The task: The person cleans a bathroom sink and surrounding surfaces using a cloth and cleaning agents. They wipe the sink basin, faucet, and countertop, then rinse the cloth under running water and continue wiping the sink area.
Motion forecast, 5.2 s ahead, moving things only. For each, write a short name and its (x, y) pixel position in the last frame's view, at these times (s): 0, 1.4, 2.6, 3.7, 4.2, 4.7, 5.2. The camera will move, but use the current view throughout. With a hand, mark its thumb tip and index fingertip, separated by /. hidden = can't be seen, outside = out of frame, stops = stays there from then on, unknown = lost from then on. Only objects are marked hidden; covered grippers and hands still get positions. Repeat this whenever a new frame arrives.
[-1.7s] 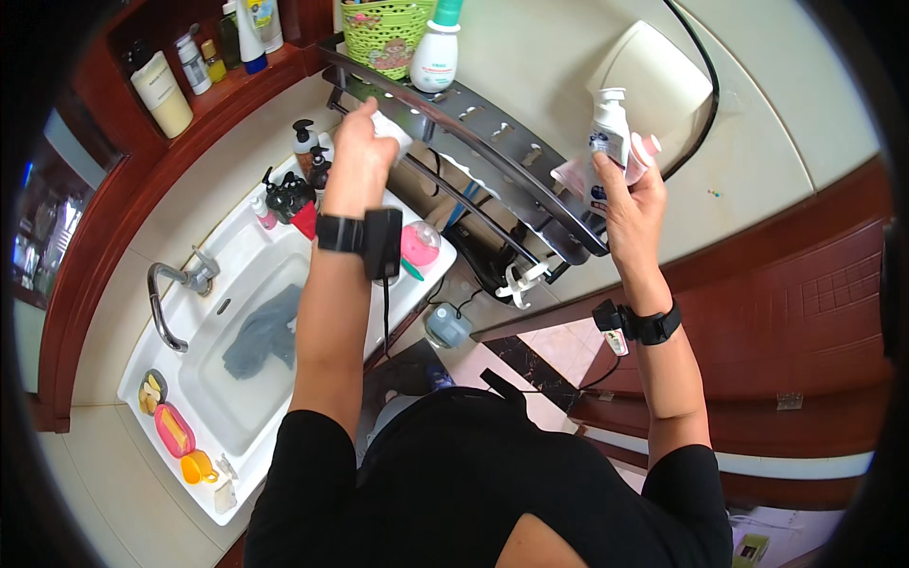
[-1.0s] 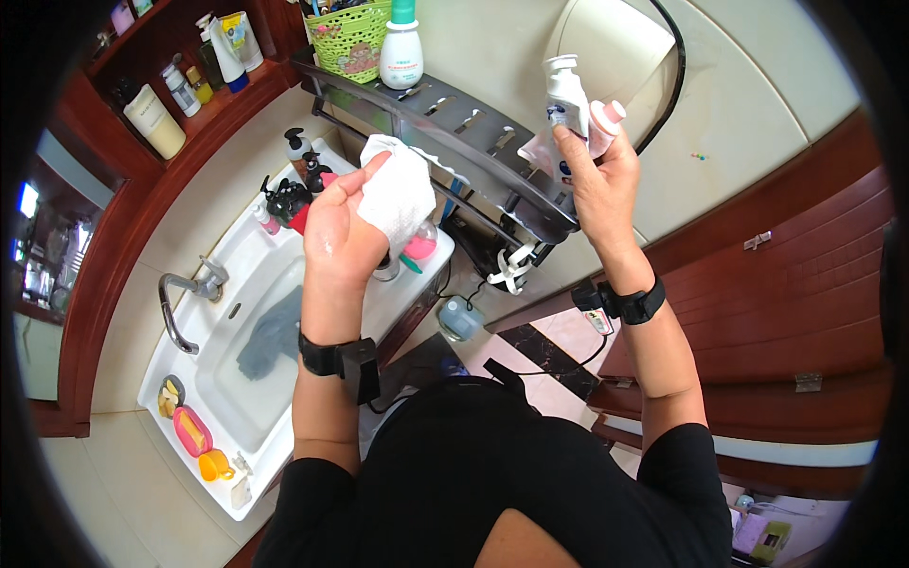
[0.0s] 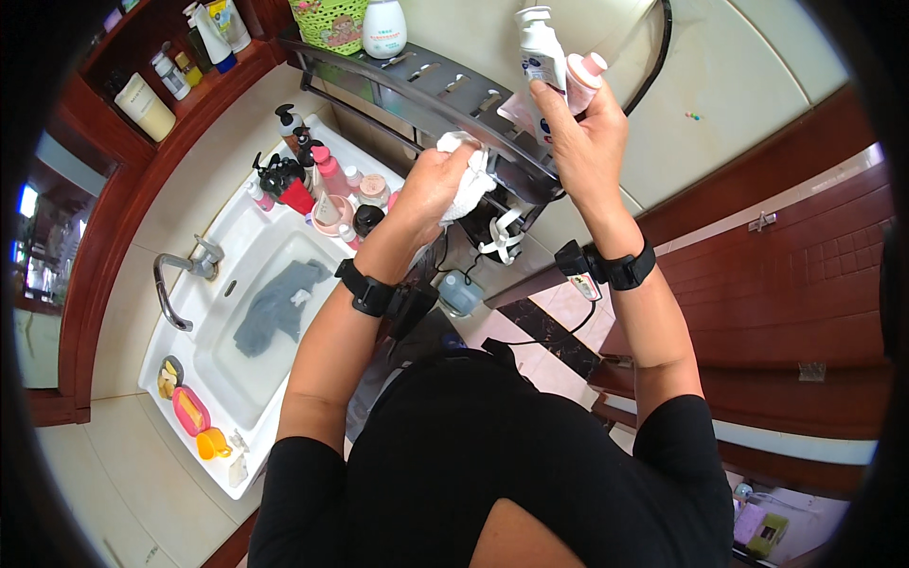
white wiping cloth: (467, 177) (413, 127) (534, 191) (612, 128) (572, 192) (393, 93) (384, 157)
bunch of white and pink squeeze tubes: (547, 80) (556, 81) (671, 257) (661, 251) (672, 237) (673, 210) (675, 176)
left hand: (470, 143)/(484, 164) (403, 150)/(417, 129) (521, 212)/(537, 191) (584, 158)/(594, 127) (564, 153)/(552, 155) (384, 88)/(391, 71) (357, 137)/(352, 121)
right hand: (535, 86)/(543, 73) (543, 83)/(551, 72) (665, 255)/(672, 246) (652, 251)/(664, 242) (665, 239)/(676, 228) (671, 212)/(674, 188) (675, 174)/(677, 154)

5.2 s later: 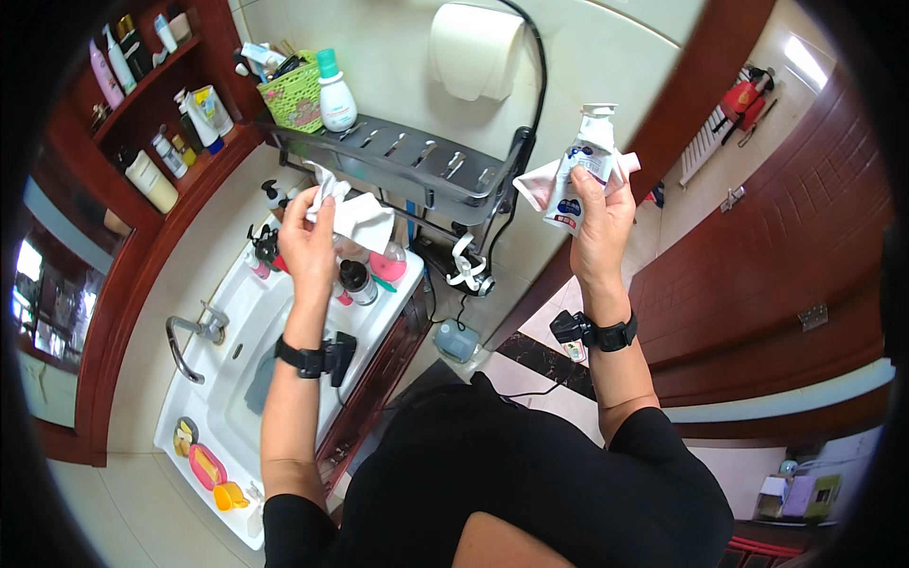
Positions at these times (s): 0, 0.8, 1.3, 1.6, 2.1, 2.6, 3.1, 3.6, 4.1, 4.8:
white wiping cloth: (352, 213) (305, 362) (278, 423) (290, 408) (295, 410) (288, 419) (285, 428) (276, 405) (259, 356) hidden
bunch of white and pink squeeze tubes: (584, 169) (520, 127) (545, 116) (554, 124) (552, 129) (562, 131) (548, 134) (561, 133) (527, 148) (481, 153)
left hand: (328, 199)/(323, 187) (297, 365)/(289, 345) (278, 426)/(272, 428) (292, 413)/(289, 414) (287, 418)/(289, 419) (282, 422)/(280, 422) (283, 433)/(281, 435) (274, 405)/(276, 406) (248, 358)/(244, 354) (205, 306)/(226, 322)
right hand: (580, 167)/(582, 150) (520, 111)/(532, 94) (548, 103)/(545, 98) (552, 110)/(552, 108) (548, 115)/(551, 119) (560, 120)/(563, 115) (549, 117)/(550, 133) (565, 126)/(568, 119) (523, 133)/(533, 122) (474, 151)/(484, 125)

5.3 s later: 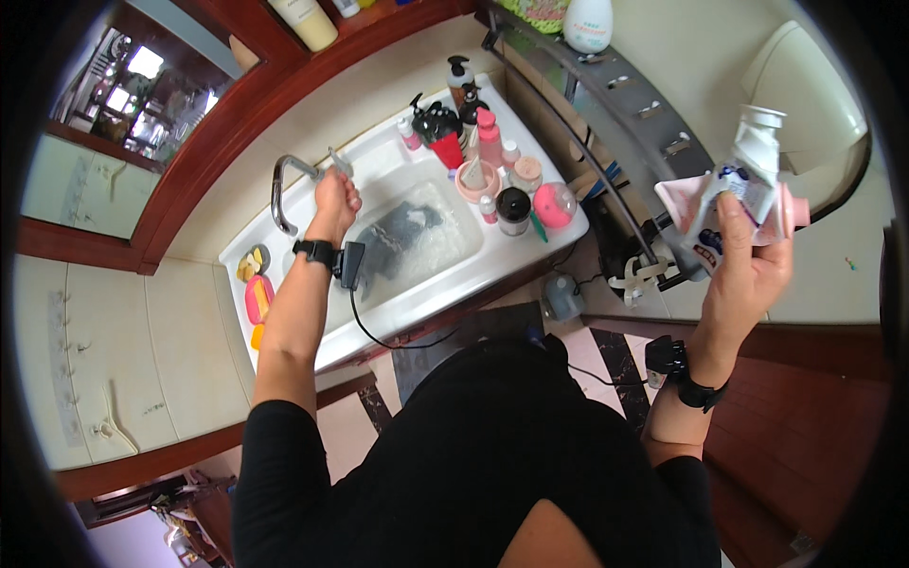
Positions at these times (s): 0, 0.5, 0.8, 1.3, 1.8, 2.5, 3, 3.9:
white wiping cloth: hidden (374, 210) hidden hidden hidden (355, 196) (363, 152) (647, 90)
bunch of white and pink squeeze tubes: (736, 196) (726, 193) (722, 191) (724, 191) (726, 193) (730, 192) (738, 202) (798, 363)
left hand: (336, 164)/(345, 176) (364, 193)/(368, 181) (340, 181)/(357, 196) (303, 166)/(326, 189) (312, 175)/(328, 191) (336, 190)/(349, 182) (342, 167)/(352, 162) (629, 93)/(623, 67)
right hand: (730, 197)/(744, 171) (714, 193)/(724, 181) (713, 194)/(721, 183) (711, 195)/(720, 185) (715, 195)/(725, 181) (720, 192)/(729, 178) (732, 191)/(738, 170) (793, 361)/(809, 346)

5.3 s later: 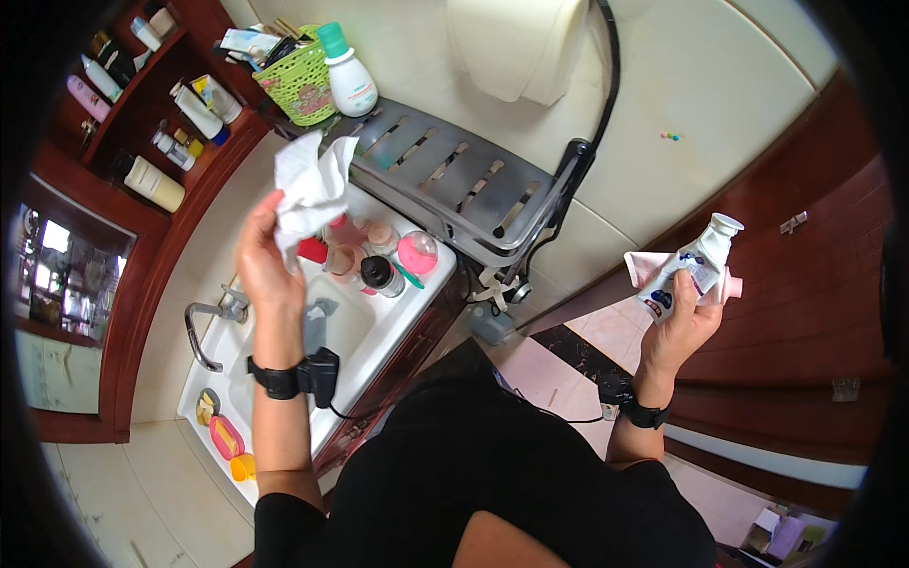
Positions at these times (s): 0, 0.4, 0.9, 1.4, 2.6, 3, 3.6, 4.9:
white wiping cloth: (313, 187) (405, 146) (415, 232) (341, 169) (374, 222) (293, 137) (450, 157) (422, 72)
bunch of white and pink squeeze tubes: (689, 271) (674, 260) (680, 268) (677, 263) (675, 268) (674, 264) (671, 272) (668, 309)
left hand: (269, 204)/(282, 183) (435, 203)/(416, 149) (384, 251)/(405, 243) (298, 159)/(340, 125) (302, 210)/(378, 192) (267, 151)/(287, 121) (480, 167)/(443, 121) (398, 61)/(411, 65)
right hand: (682, 271)/(692, 255) (669, 262)/(678, 243) (672, 270)/(682, 255) (671, 266)/(679, 249) (668, 269)/(674, 257) (668, 267)/(675, 253) (664, 276)/(669, 263) (641, 311)/(665, 299)

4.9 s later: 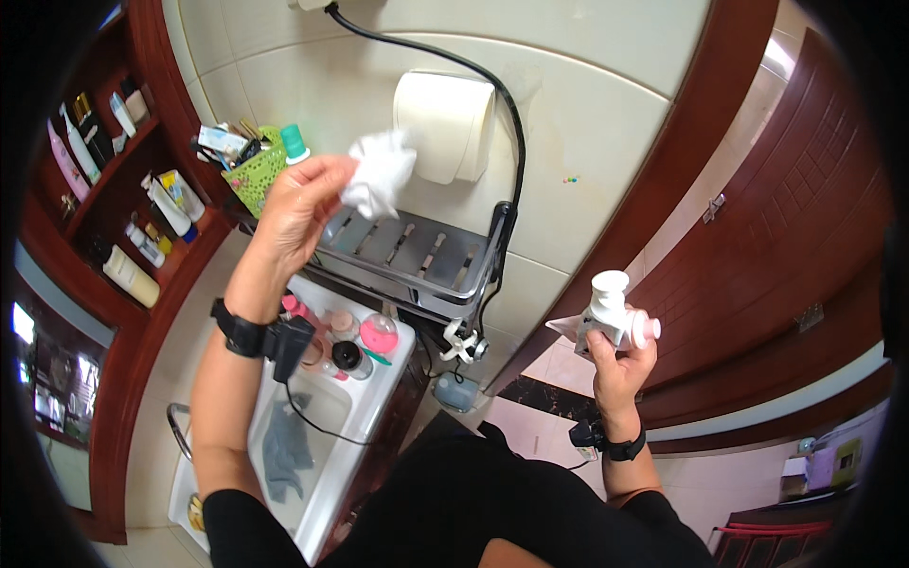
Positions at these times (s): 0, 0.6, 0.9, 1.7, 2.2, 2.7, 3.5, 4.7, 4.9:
white wiping cloth: (378, 173) (450, 92) (446, 84) (378, 41) (332, 170) (192, 401) (163, 452) (203, 453) (209, 456)
bunch of white and pink squeeze tubes: (606, 319) (571, 259) (570, 246) (590, 262) (527, 250) (487, 231) (486, 224) (489, 234) (488, 235)
left hand: (359, 166)/(368, 168) (451, 93)/(455, 78) (445, 95)/(452, 78) (372, 16)/(389, 23) (369, 185)/(357, 153) (216, 390)/(200, 373) (190, 450)/(173, 444) (201, 445)/(204, 456) (210, 450)/(210, 460)
right hand: (585, 329)/(602, 314) (551, 273)/(566, 256) (547, 262)/(563, 242) (570, 273)/(584, 254) (509, 272)/(522, 237) (484, 237)/(481, 207) (485, 215)/(497, 191) (485, 236)/(496, 200) (486, 236)/(494, 200)

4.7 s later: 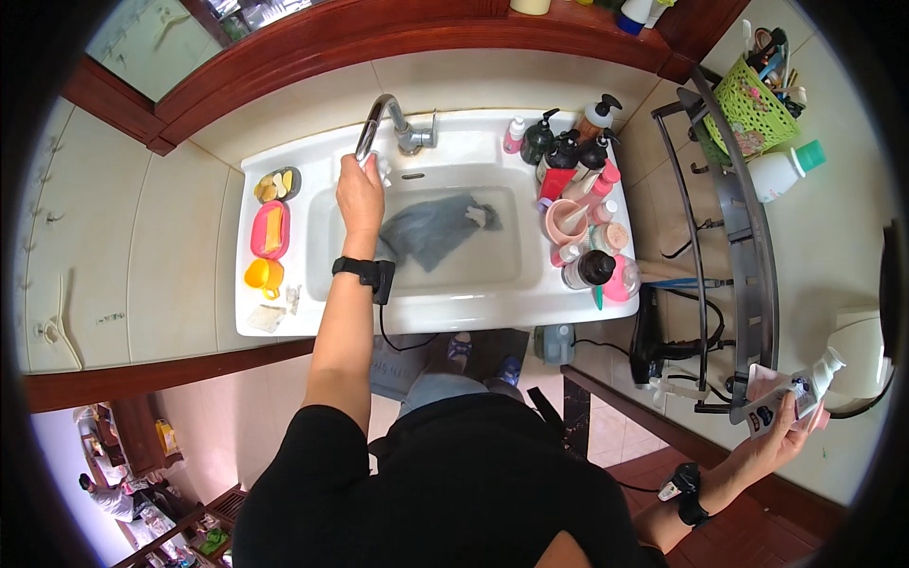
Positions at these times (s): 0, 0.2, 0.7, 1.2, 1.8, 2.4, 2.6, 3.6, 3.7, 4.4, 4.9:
white wiping cloth: (381, 170) (381, 177) (308, 160) (379, 142) (398, 148) (398, 148) (398, 148) hidden hidden hidden hidden
white tube with teal cap: (575, 216) (575, 216) (575, 216) (575, 216) (574, 218) (646, 148) (746, 107) (779, 158) stops
left hand: (373, 153)/(360, 163) (373, 165)/(359, 171) (314, 171)/(310, 162) (374, 134)/(346, 115) (565, 230)/(561, 210) (597, 111)/(600, 118) (697, 61)/(698, 68) (651, 20)/outside outside outside (556, 158)/(546, 155)
right hand: (793, 397)/(811, 385) (793, 398)/(810, 383) (792, 395)/(810, 381) (787, 393)/(808, 381) (792, 398)/(813, 388) (787, 403)/(803, 390) (787, 391)/(797, 384) (776, 395)/(794, 383) (776, 394)/(793, 381) (784, 393)/(801, 384) (791, 397)/(807, 387)

